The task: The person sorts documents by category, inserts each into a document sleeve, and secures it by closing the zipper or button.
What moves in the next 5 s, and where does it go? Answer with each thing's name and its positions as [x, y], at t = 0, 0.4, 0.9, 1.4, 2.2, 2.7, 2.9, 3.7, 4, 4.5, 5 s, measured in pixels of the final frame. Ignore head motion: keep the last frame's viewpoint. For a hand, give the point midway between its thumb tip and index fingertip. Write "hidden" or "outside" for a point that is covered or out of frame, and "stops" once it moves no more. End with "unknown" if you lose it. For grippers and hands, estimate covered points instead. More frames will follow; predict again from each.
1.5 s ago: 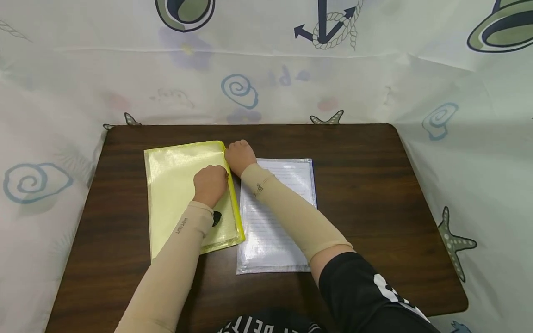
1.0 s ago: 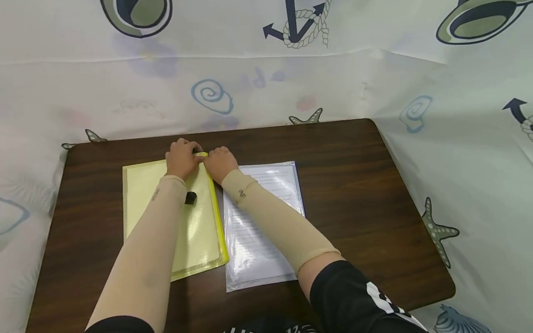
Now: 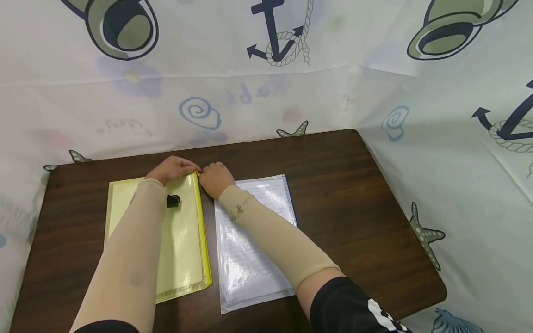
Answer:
right hand: [200, 180] [198, 184] [195, 188] [199, 190] [202, 199] [204, 205] [206, 209] [208, 215] [205, 214] [205, 216] [207, 222]

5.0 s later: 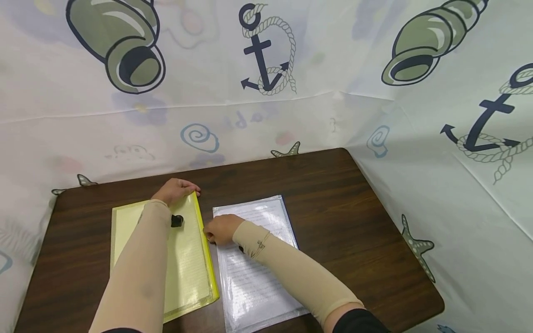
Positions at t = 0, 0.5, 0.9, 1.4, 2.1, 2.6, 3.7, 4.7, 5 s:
right hand: [207, 238] [207, 245] [207, 245] [211, 251] [212, 255] [216, 266] [219, 270] [223, 275] [225, 284]

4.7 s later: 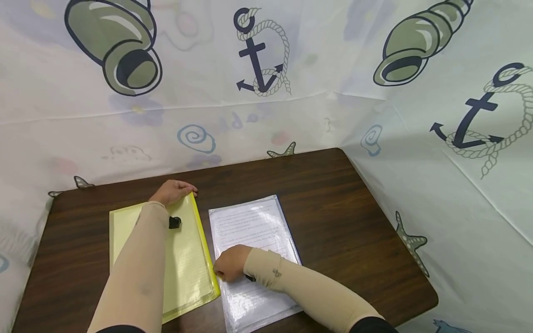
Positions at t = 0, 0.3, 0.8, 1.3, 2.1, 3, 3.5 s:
right hand: [221, 274] [223, 283] [223, 284] [226, 294] [230, 298] [225, 299] [195, 277]

